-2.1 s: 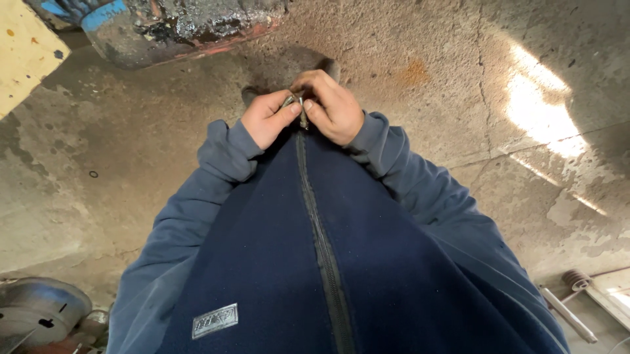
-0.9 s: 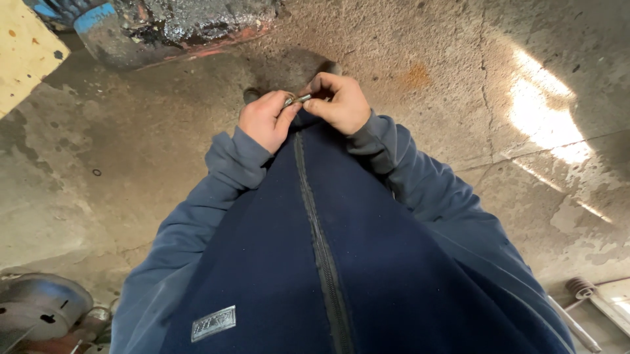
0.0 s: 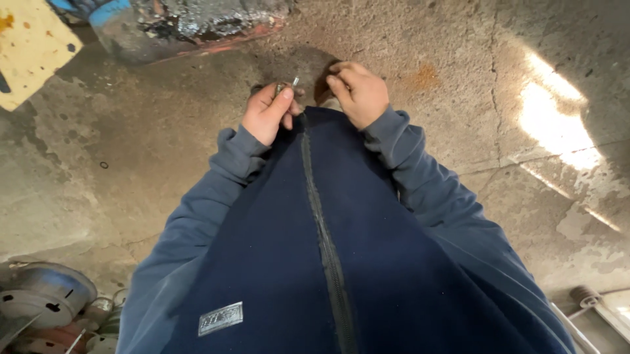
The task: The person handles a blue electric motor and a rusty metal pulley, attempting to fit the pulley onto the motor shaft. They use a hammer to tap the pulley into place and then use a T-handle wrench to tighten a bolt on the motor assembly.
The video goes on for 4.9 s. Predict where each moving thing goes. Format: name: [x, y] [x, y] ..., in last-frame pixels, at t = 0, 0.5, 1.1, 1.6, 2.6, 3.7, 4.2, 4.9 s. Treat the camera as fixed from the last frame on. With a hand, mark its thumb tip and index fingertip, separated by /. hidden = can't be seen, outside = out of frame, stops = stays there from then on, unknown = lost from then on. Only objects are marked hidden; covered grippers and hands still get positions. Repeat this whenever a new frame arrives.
steel bolt: [294, 84] [293, 68] [292, 4] outside [361, 9] [337, 7] [339, 3] outside
left hand: [287, 91]/[299, 97] [290, 80]/[300, 87] [291, 26]/[303, 31] [293, 33]/[306, 37] [247, 98]/[256, 98] [239, 99]/[247, 96] stops
right hand: [329, 82]/[331, 76] [294, 98]/[304, 78] [305, 34]/[311, 17] [308, 16]/[318, 1] [351, 9]/outside [336, 28]/[350, 16] [348, 9]/[355, 30] [353, 5]/[347, 23]

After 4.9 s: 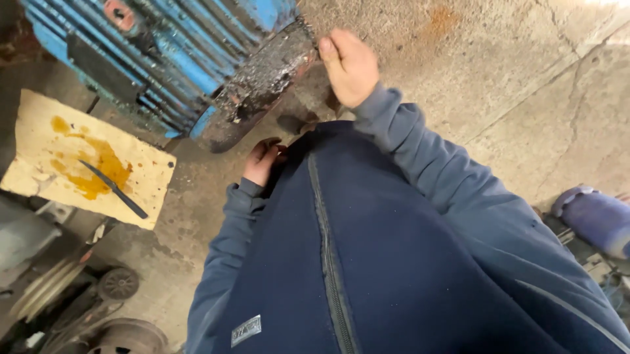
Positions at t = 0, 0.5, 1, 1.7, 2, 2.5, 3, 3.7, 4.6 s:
steel bolt: hidden hidden hidden [177, 172] [178, 161] [176, 164] [188, 164] [173, 169] [194, 170]
left hand: [274, 149]/[279, 140] [289, 145]/[289, 138] [247, 135]/[264, 125] [231, 133]/[244, 123] [231, 124]/[247, 120] [227, 125]/[242, 126] [229, 133]/[243, 123] [221, 133]/[232, 123] [236, 134]/[246, 128]
right hand: [323, 41]/[326, 55] [361, 21]/[361, 49] [275, 154]/[279, 141] [243, 136]/[248, 137] [247, 134]/[247, 133] [244, 131]/[243, 126] [247, 128]/[247, 128] [240, 136]/[240, 135] [250, 140]/[253, 140]

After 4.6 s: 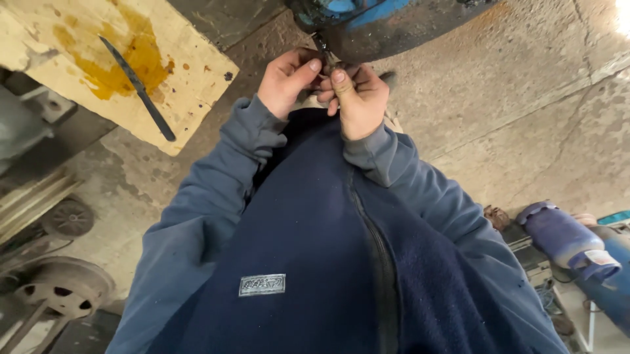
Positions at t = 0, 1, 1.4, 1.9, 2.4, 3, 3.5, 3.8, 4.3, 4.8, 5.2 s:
steel bolt: [327, 55] hidden hidden [376, 23] stops
T-handle socket wrench: hidden outside outside [454, 106] [375, 93] [379, 85] [379, 83] [386, 83] [385, 78] [364, 65] [358, 77]
left hand: [314, 64]/[322, 63] [332, 133]/[318, 119] [359, 148]/[349, 135] [389, 72]/[381, 43] [358, 48]/[362, 10] [360, 41]/[370, 11] [361, 39]/[376, 23] [369, 38]/[391, 42] [374, 41]/[394, 46] [365, 66]/[380, 74] [367, 80]/[376, 87]
right hand: [339, 69]/[334, 74] outside outside [477, 145]/[471, 124] [396, 152]/[400, 129] [399, 146]/[404, 125] [401, 146]/[403, 125] [406, 140]/[408, 119] [410, 139]/[409, 120] [412, 124]/[390, 106] [387, 144]/[378, 124]

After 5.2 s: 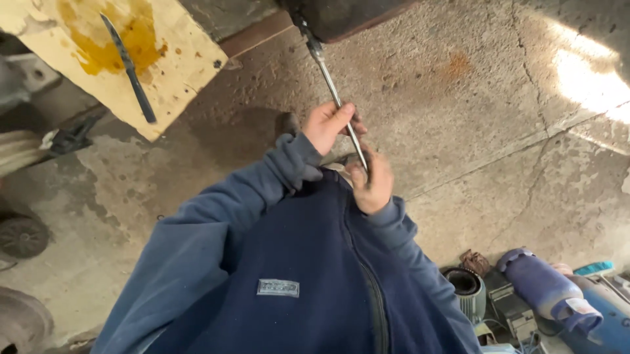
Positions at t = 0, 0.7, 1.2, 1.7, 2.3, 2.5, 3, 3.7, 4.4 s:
T-handle socket wrench: [339, 105] [348, 114] [338, 109] [345, 110] [351, 120] [346, 123] [350, 118] [354, 115] [345, 128]
left hand: [347, 109]/[355, 116] [347, 111]/[362, 117] [349, 129]/[363, 138] [356, 141]/[370, 142] [358, 149]/[369, 152] [354, 145]/[366, 149] [355, 139]/[368, 140] [369, 142]/[381, 146] [361, 142]/[373, 148]
right hand: [364, 166]/[357, 149] [391, 176]/[350, 173] [356, 187]/[387, 166] [392, 181]/[366, 180] [376, 186]/[369, 184] [344, 179]/[376, 167] [376, 171]/[370, 170] [365, 177]/[399, 166] [397, 178]/[373, 187]

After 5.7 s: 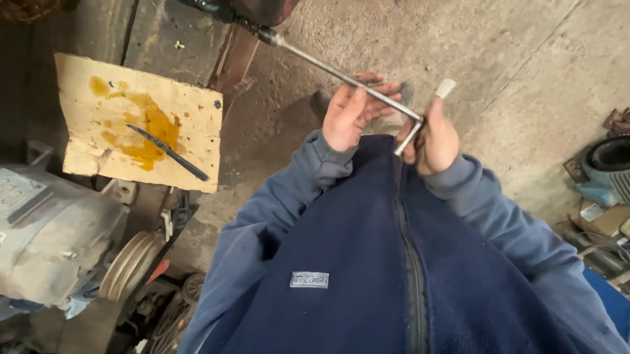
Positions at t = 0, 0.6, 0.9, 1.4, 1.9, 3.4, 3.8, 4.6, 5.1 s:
T-handle socket wrench: [345, 78] [338, 72] [333, 78] [340, 77] [334, 82] [344, 13] outside [436, 50] [407, 35]
left hand: [356, 89]/[377, 77] [355, 87]/[375, 72] [351, 85]/[375, 77] [358, 86]/[382, 80] [355, 85]/[378, 79] [357, 13]/[382, 13] outside [390, 22]/[418, 13] [390, 33]/[423, 32]
right hand: [442, 103]/[406, 135] [434, 106]/[403, 132] [423, 127]/[434, 106] [436, 122]/[419, 125] [445, 113]/[416, 137] [445, 65]/[459, 40] [418, 43]/[425, 20] [498, 107]/[480, 142] [441, 103]/[532, 64]

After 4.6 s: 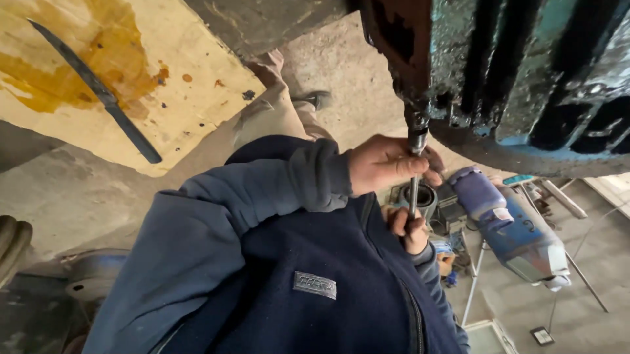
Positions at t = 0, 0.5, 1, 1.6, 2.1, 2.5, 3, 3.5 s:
T-handle socket wrench: [414, 177] [410, 166] [412, 161] [427, 130] [433, 130] [442, 131] [435, 122] [436, 115]
left hand: [423, 170]/[438, 172] [416, 172]/[430, 179] [420, 174]/[429, 177] [428, 115]/[440, 126] [439, 114]/[449, 121] [449, 105]/[457, 109] [449, 108]/[455, 110] [448, 100]/[452, 102]
right hand: [426, 222]/[400, 232] [414, 220]/[469, 223] [409, 223]/[403, 187] [432, 211]/[437, 226] [413, 191]/[438, 168] [446, 201]/[461, 170] [479, 179]/[457, 146] [430, 173]/[438, 148]

